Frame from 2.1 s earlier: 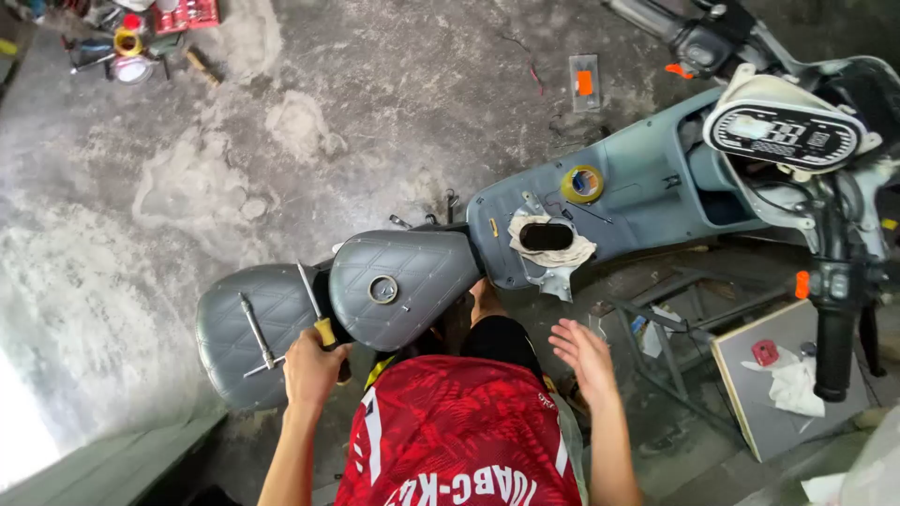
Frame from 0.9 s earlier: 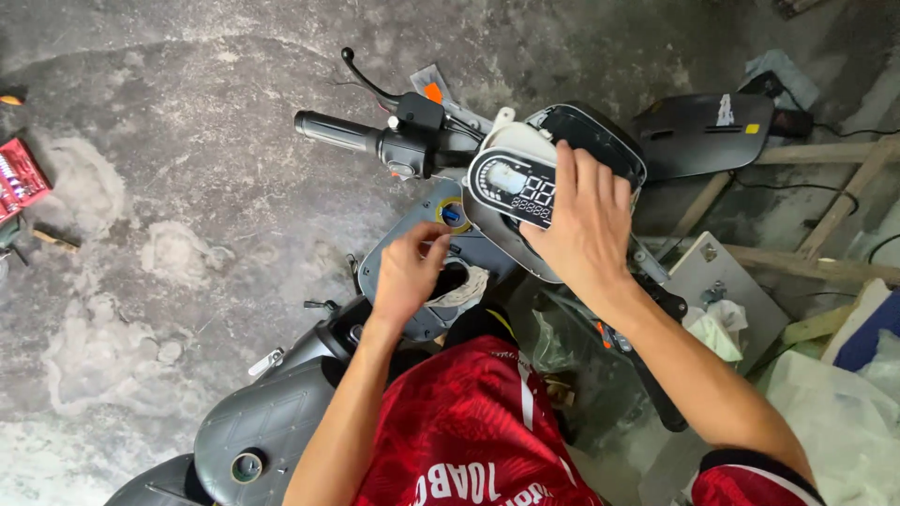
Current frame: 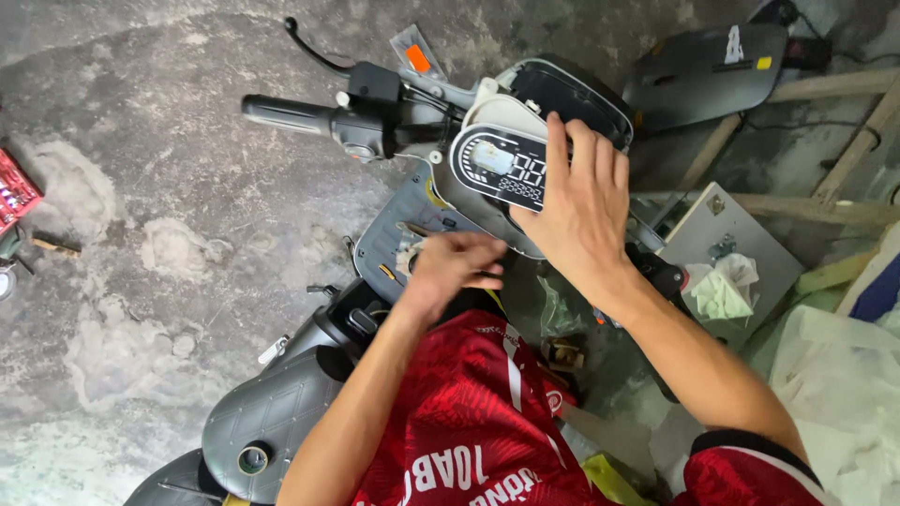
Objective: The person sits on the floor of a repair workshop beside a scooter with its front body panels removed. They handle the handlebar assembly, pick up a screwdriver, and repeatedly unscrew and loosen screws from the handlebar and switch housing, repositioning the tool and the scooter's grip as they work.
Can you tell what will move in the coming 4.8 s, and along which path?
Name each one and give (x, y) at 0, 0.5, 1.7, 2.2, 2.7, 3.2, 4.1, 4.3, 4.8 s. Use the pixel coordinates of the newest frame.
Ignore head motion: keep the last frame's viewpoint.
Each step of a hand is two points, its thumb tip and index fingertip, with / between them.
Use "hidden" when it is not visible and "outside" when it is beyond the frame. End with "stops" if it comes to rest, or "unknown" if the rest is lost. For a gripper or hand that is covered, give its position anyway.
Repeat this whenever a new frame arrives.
oval speedometer display panel: (520, 170) (520, 171) (507, 195) stops
scooter handlebar assembly with black grips: (532, 183) (533, 178) (544, 174) (551, 169) (550, 158) (552, 150) (517, 160) stops
left hand: (494, 238)/(497, 246) (518, 247)/(522, 262) (456, 266)/(465, 269) (490, 69)/(480, 71) (483, 63)/(477, 58) (487, 55)/(477, 56) (474, 78)/(469, 67) (469, 73)/(466, 65) (369, 194)/(369, 195)
right hand: (520, 195)/(555, 115) (522, 207)/(554, 119) (506, 309)/(526, 261) (668, 312)/(684, 295) (680, 291)/(696, 274) (675, 282)/(689, 266) (675, 282)/(684, 264) stops

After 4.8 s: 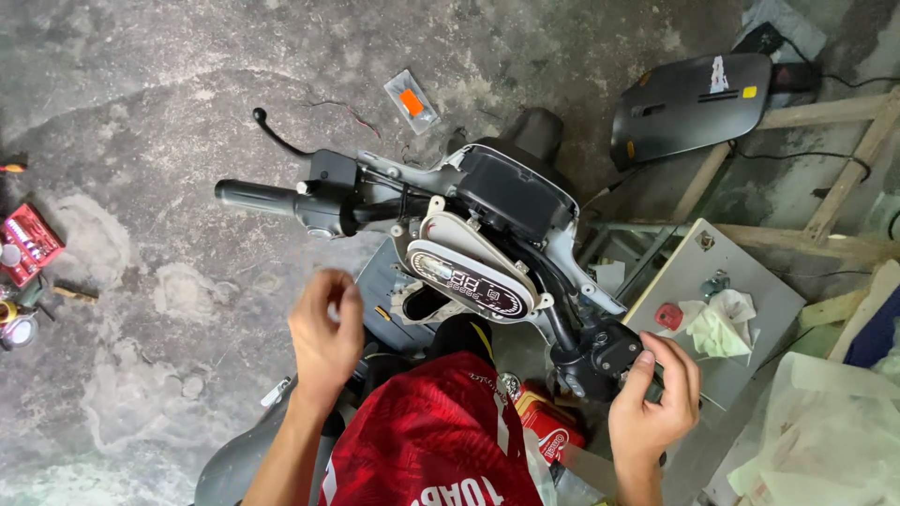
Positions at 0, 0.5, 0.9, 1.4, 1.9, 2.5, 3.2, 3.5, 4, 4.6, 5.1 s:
oval speedometer display panel: (467, 282) (467, 282) (467, 282) (467, 282) (472, 286) (468, 285) (438, 278) stops
scooter handlebar assembly with black grips: (485, 243) (492, 241) (484, 246) (483, 244) (492, 245) (490, 246) (503, 241) (466, 257) stops
left hand: (350, 286)/(351, 285) (291, 278)/(287, 282) (383, 258)/(380, 246) (438, 176)/(436, 169) (450, 241)/(441, 206) (442, 288)/(460, 242) (445, 440)/(439, 434) outside outside outside outside
right hand: (648, 353)/(650, 335) (653, 352)/(651, 332) (648, 352)/(648, 335) (644, 352)/(649, 335) (644, 356)/(644, 334) (645, 355)/(638, 331) (626, 390)/(638, 374) outside outside outside (667, 421)/(670, 426)

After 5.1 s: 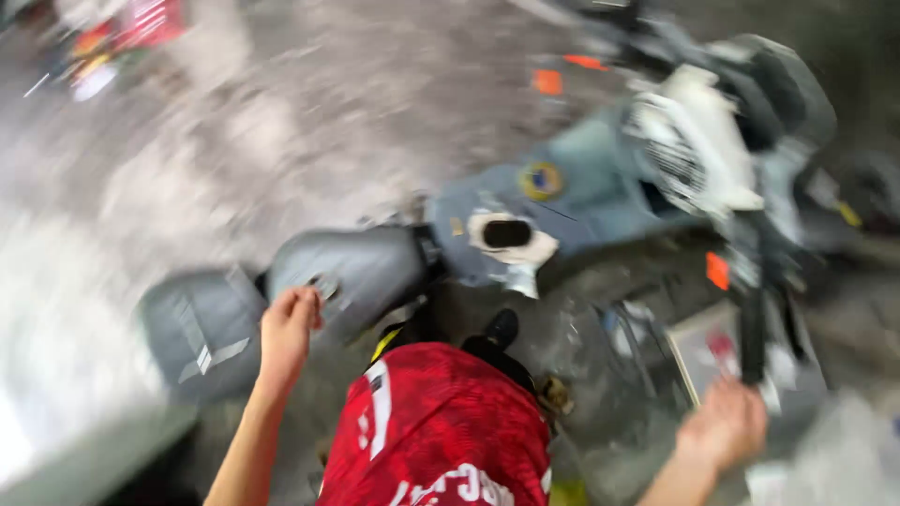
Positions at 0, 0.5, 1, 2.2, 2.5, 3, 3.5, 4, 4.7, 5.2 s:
yellow and black screwdriver: (253, 294) (253, 294) (292, 318) (551, 405) (622, 456) (618, 465) (612, 468) (609, 467) (603, 472) (596, 460)
scooter handlebar assembly with black grips: (724, 141) (727, 164) (729, 291) (697, 200) (703, 206) (700, 200) stops
left hand: (308, 294)/(319, 301) (268, 366)/(273, 380) (290, 339)/(310, 345) (488, 427)/(472, 419) (534, 455)/(518, 438) (538, 464)/(527, 447) (539, 464)/(525, 453) (539, 462)/(524, 450) (534, 463)/(525, 448) (526, 459)/(529, 437)
right hand: (735, 396)/(739, 400) (748, 394)/(759, 394) (676, 390)/(686, 392) (595, 367)/(581, 359) (597, 372)/(586, 357) (581, 370)/(581, 351) (578, 371)/(581, 356) (580, 371)/(582, 352) (598, 357)/(583, 347) (598, 355)/(590, 347)

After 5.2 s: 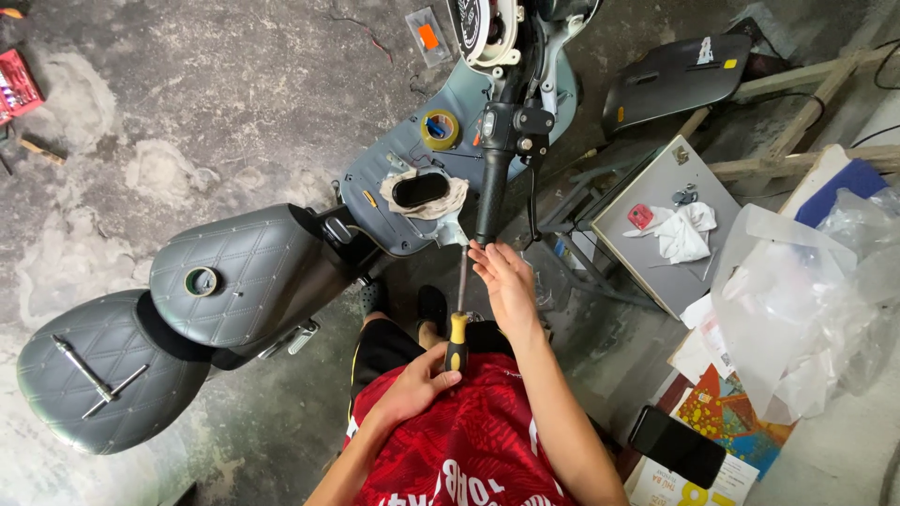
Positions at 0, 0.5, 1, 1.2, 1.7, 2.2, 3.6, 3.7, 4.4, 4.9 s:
yellow and black screwdriver: (460, 313) (399, 326) (389, 290) (402, 231) (435, 159) (438, 159) (434, 154) (435, 155) (355, 192) (341, 182)
scooter handlebar assembly with black grips: (516, 51) (527, 41) (534, 33) (525, 15) outside outside outside outside (469, 0) outside
small black handlebar end cap: (482, 242) (490, 241) (495, 246) (483, 246) (473, 243) (466, 248) stops
left hand: (460, 377)/(462, 358) (438, 376)/(437, 350) (436, 319)/(433, 312) (441, 250)/(432, 267) (468, 188)/(468, 187) (477, 195)/(474, 193) (460, 188)/(457, 187) (462, 184)/(459, 184) (384, 202)/(387, 209) (366, 190)/(369, 199)
right hand: (492, 249)/(484, 245) (498, 248)/(489, 236) (501, 256)/(494, 245) (491, 258)/(486, 253) (479, 249)/(465, 241) (472, 250)/(457, 243) (473, 250)/(459, 242) (472, 251)/(456, 242) (452, 220)/(463, 229) (447, 218)/(460, 224)

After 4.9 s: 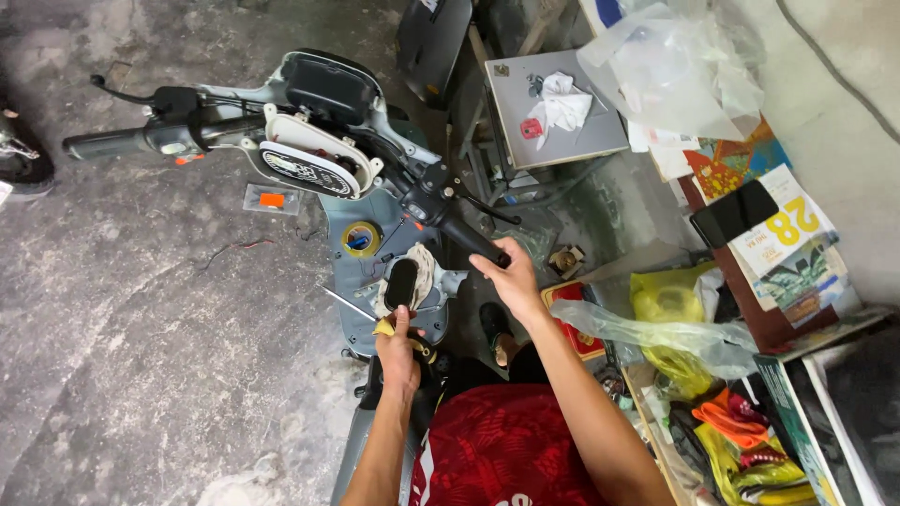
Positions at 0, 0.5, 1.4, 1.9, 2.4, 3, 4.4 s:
yellow and black screwdriver: (380, 323) (373, 327) (368, 336) (367, 339) (364, 341) (364, 342) (456, 352)
scooter handlebar assembly with black grips: (322, 134) (329, 129) (329, 123) (321, 124) (327, 122) (331, 123) (372, 103)
left hand: (401, 308)/(406, 310) (393, 310)/(402, 315) (390, 318)/(394, 323) (389, 322)/(395, 327) (385, 323)/(391, 328) (383, 325)/(389, 329) (477, 338)/(478, 337)
right hand: (473, 258)/(482, 252) (484, 253)/(487, 253) (472, 254)/(488, 248) (464, 255)/(488, 251) (467, 252)/(497, 251) (474, 259)/(489, 251) (515, 246)/(505, 251)

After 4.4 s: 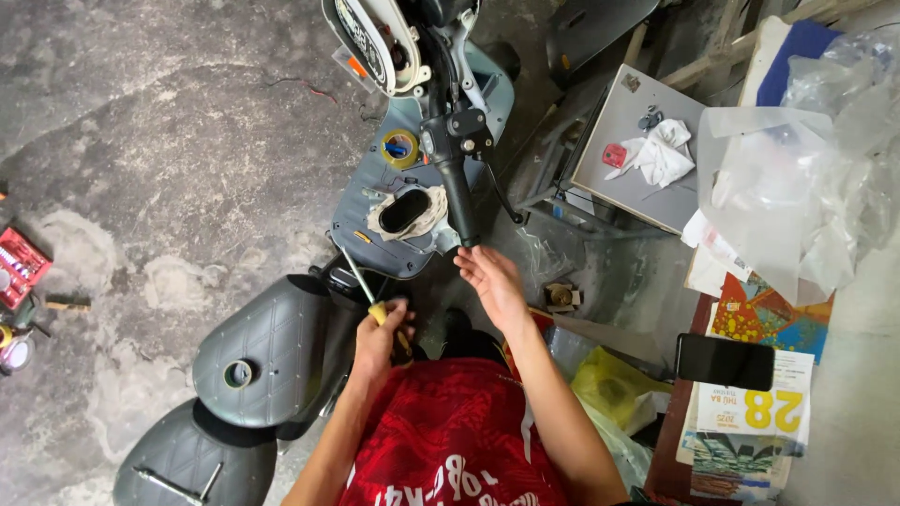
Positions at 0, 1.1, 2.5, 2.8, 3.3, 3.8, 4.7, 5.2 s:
yellow and black screwdriver: (375, 306) (446, 269) (446, 269) (443, 271) (440, 274) (437, 275) (436, 271) (436, 267)
scooter handlebar assembly with black grips: (426, 42) (409, 42) (400, 38) (399, 38) (392, 39) (383, 43) (390, 44) (390, 35)
left hand: (400, 307)/(405, 307) (467, 253)/(473, 260) (460, 250)/(469, 254) (462, 252)/(469, 254) (455, 253)/(465, 257) stops
right hand: (479, 249)/(470, 248) (478, 245)/(465, 250) (473, 244)/(457, 244) (471, 244)/(455, 244) (466, 246)/(450, 249) (465, 244)/(443, 245) stops

